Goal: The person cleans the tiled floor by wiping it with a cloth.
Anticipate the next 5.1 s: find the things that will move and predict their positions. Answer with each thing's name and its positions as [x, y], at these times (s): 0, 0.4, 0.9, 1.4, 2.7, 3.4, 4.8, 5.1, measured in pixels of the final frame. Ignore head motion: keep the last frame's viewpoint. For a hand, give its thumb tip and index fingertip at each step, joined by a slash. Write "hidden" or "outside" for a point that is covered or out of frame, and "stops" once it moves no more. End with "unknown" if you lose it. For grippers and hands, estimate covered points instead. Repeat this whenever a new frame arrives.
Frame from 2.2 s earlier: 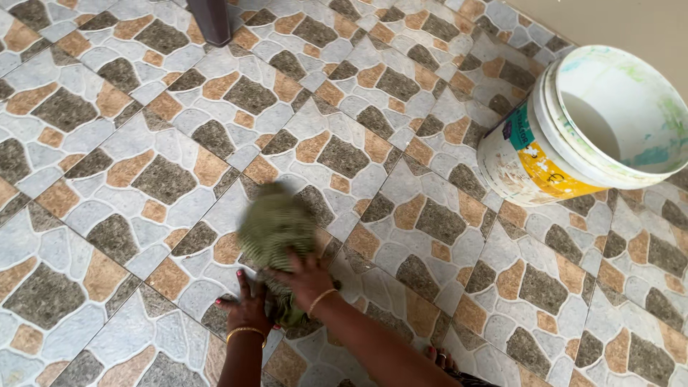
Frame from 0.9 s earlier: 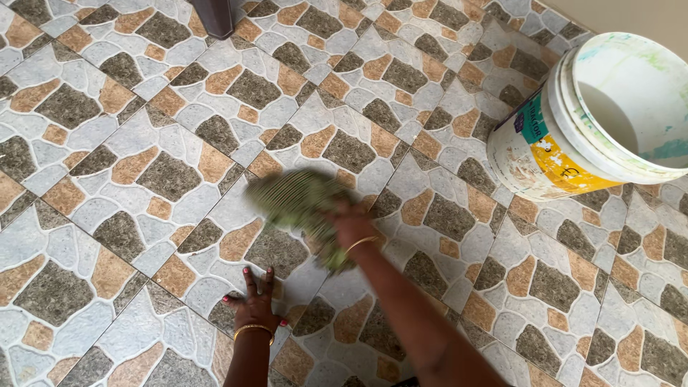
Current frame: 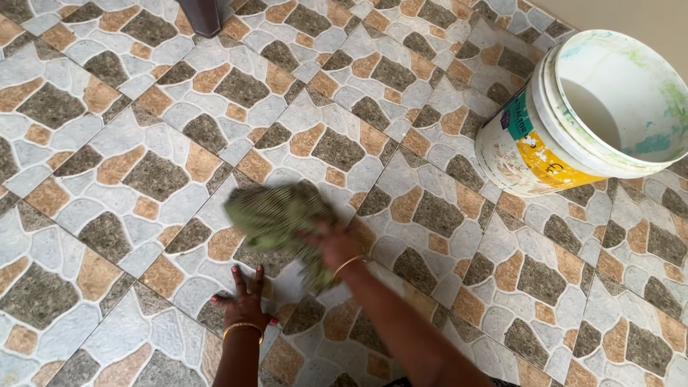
green checked cloth: [283, 225] [456, 208] [303, 233] [290, 227] [276, 244] [308, 262] [237, 256] [166, 294]
left hand: [277, 319]/[261, 265] [277, 320]/[261, 266] [271, 284]/[225, 261] [322, 271]/[316, 233] [276, 283]/[267, 252] [326, 310]/[329, 278] [237, 297]/[233, 265] [224, 315]/[208, 294]
right hand: [323, 243]/[302, 235] [436, 230]/[456, 213] [323, 257]/[327, 225] [355, 288]/[366, 231] [356, 288]/[367, 230] [357, 289]/[366, 228] stops

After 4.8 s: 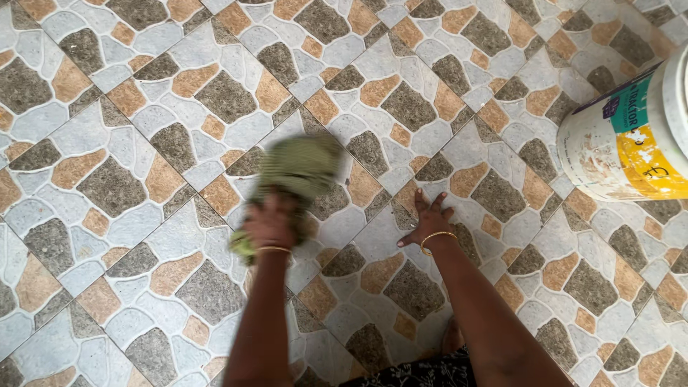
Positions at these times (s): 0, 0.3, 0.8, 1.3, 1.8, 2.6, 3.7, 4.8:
green checked cloth: [290, 188] [222, 208] [346, 184] [229, 195] [390, 204] [333, 181] [345, 194] [369, 179]
left hand: [284, 227]/[285, 196] [270, 240]/[259, 218] [342, 233]/[357, 210] [279, 234]/[264, 203] [390, 223]/[384, 190] [338, 228]/[337, 184] [319, 250]/[280, 206] [324, 253]/[293, 204]
right hand: [398, 248]/[420, 189] [397, 247]/[420, 187] [398, 247]/[420, 187] [397, 246]/[420, 187] [409, 226]/[417, 191] [398, 247]/[418, 185] [347, 252]/[344, 213] [343, 227]/[336, 193]

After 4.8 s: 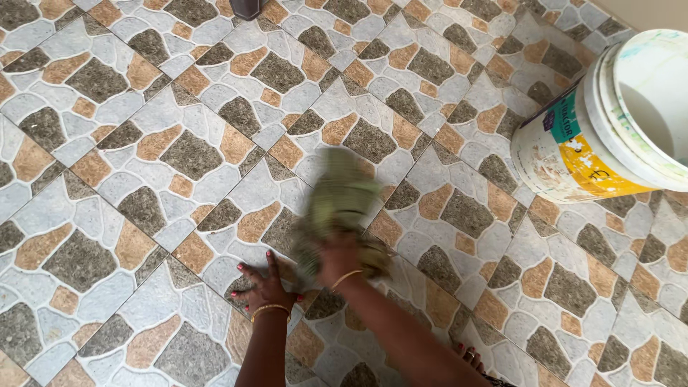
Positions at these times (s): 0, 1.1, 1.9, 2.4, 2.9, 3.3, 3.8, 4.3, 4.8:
green checked cloth: [339, 215] [304, 237] [427, 225] [342, 206] [488, 239] [332, 232] [397, 183] [327, 196] [331, 153]
right hand: [320, 267]/[308, 234] [325, 300]/[310, 263] [380, 244]/[418, 220] [363, 249]/[356, 216] [441, 249]/[473, 242] [323, 295]/[322, 262] [395, 222]/[408, 196] [322, 244]/[305, 221] [342, 190]/[345, 162]

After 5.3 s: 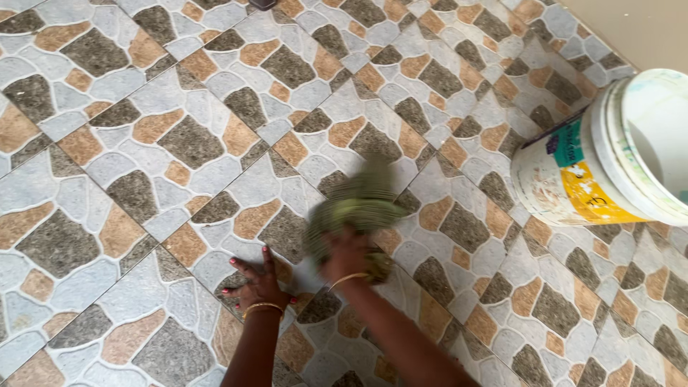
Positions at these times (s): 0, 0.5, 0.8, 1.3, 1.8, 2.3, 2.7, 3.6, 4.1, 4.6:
green checked cloth: [355, 217] [375, 194] [490, 236] [305, 233] [450, 218] [359, 225] [309, 215] [348, 231] [403, 191] [401, 199]
right hand: [325, 267]/[328, 233] [386, 236]/[393, 207] [444, 244]/[475, 240] [330, 298]/[316, 262] [434, 254]/[450, 229] [335, 277]/[339, 244] [344, 253]/[330, 223] [334, 293]/[339, 256] [408, 236]/[420, 210] [361, 229]/[375, 200]

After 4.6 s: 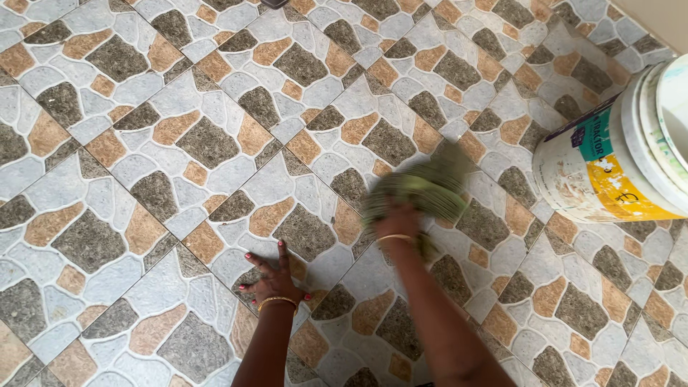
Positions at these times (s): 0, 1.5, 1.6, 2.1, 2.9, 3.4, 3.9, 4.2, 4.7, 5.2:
green checked cloth: [417, 196] [294, 222] [309, 217] [507, 216] [322, 219] [498, 214] [336, 233] [334, 226] [237, 233] [259, 246]
left hand: [313, 296]/[279, 240] [313, 296]/[278, 240] [313, 295]/[277, 239] [312, 295]/[278, 238] [311, 295]/[278, 238] [312, 296]/[278, 237] [293, 274]/[273, 238] [344, 270]/[330, 244] [246, 268]/[209, 252] [311, 293]/[293, 260]
right hand: [375, 226]/[390, 197] [339, 277]/[316, 249] [349, 260]/[331, 233] [473, 243]/[497, 229] [360, 263]/[348, 234] [465, 246]/[490, 230] [356, 247]/[370, 217] [379, 281]/[400, 227] [378, 272]/[404, 223] [377, 273]/[404, 222]

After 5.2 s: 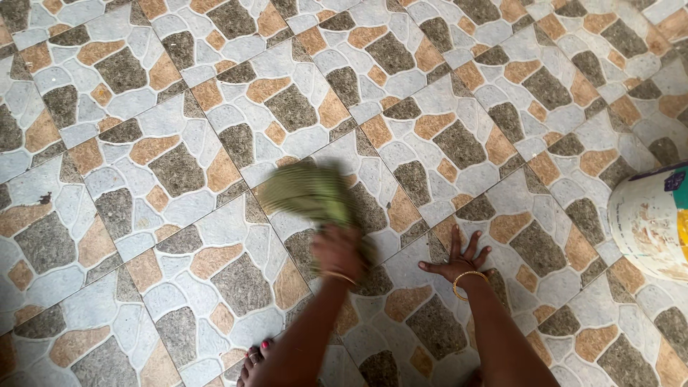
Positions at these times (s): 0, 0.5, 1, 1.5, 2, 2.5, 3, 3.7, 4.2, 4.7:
green checked cloth: [319, 210] [331, 199] [301, 217] [345, 211] [291, 218] [358, 199] [241, 219] [327, 191] [330, 224] [387, 227]
left hand: [356, 265]/[346, 231] [328, 236]/[295, 211] [344, 249]/[323, 233] [333, 248]/[318, 214] [337, 269]/[323, 243] [335, 229]/[336, 198] [307, 237]/[273, 222] [314, 229]/[304, 193] [368, 273]/[357, 245] [354, 252]/[332, 216]

